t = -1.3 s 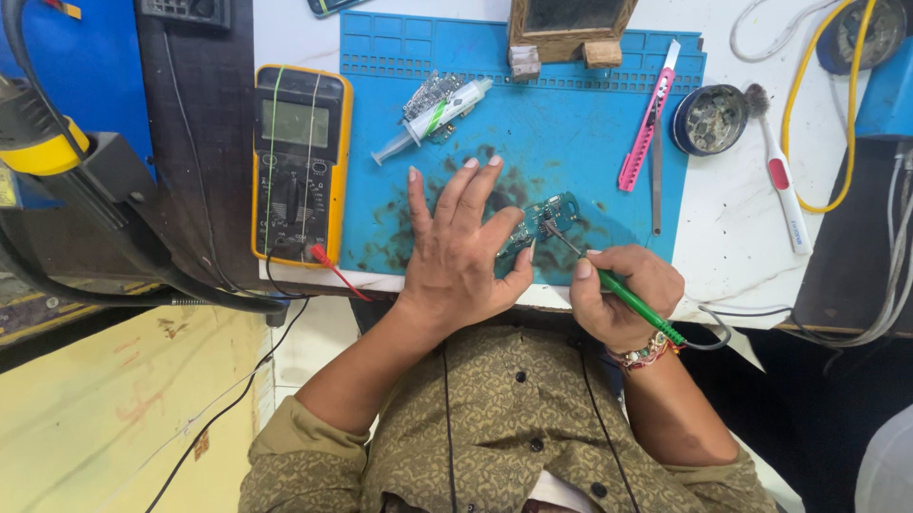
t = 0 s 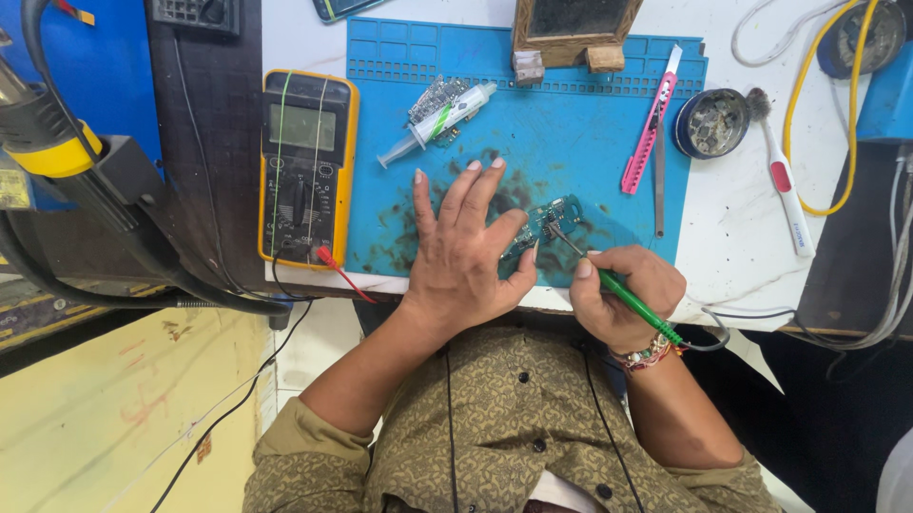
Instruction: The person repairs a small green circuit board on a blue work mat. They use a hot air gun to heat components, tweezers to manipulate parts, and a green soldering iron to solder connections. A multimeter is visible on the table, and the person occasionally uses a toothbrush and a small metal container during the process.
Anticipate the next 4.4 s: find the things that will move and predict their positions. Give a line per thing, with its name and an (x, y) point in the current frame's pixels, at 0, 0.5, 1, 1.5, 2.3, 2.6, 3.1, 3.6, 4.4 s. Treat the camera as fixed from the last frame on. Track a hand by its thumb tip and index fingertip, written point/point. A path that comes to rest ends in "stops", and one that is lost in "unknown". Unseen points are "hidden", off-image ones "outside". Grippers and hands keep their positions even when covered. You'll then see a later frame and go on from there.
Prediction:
green soldering iron: (621, 292) (621, 292) (620, 292) (620, 292) (667, 302) outside outside outside hidden
small green circuit board: (539, 227) (541, 225) (539, 227) (540, 227) (535, 230) (537, 215) (533, 219) (536, 213) (508, 188)
left hand: (531, 254)/(516, 219) (531, 254)/(516, 221) (530, 255)/(516, 222) (530, 254)/(516, 220) (528, 253)/(515, 216) (542, 256)/(527, 208) (544, 255)/(525, 218) (541, 252)/(522, 214) (525, 290)/(508, 268)
right hand: (587, 258)/(600, 262) (588, 261)/(602, 264) (587, 259)/(601, 262) (586, 259)/(599, 262) (626, 257)/(632, 253) (886, 253)/(876, 254) outside outside (663, 202)/(675, 206)

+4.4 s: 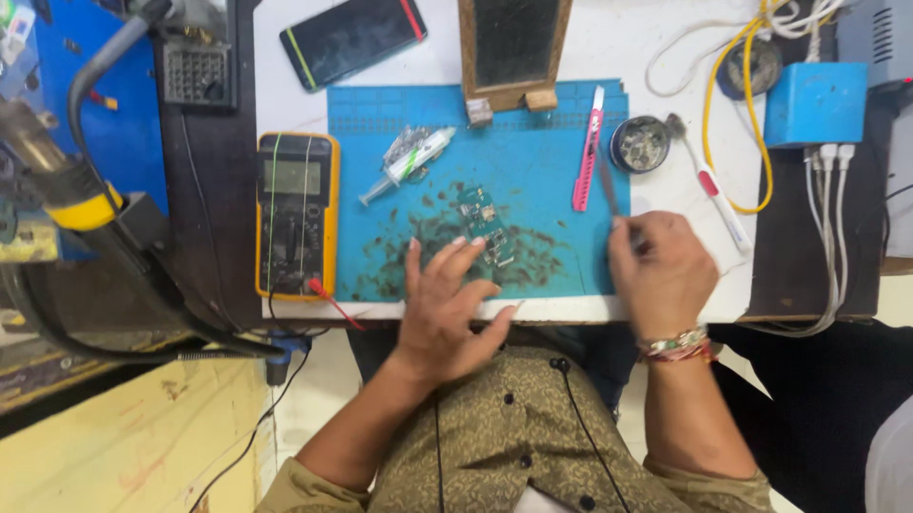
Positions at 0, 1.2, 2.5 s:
metal tweezers: (612, 198) hidden (645, 286)
black and yellow hot air gun: (94, 224) (450, 268) outside
left hand: (507, 309)/(489, 290) (395, 350)/(368, 323) (883, 432)/(912, 366)
right hand: (618, 220)/(630, 223) (485, 345)/(482, 341) (626, 300)/(620, 287)

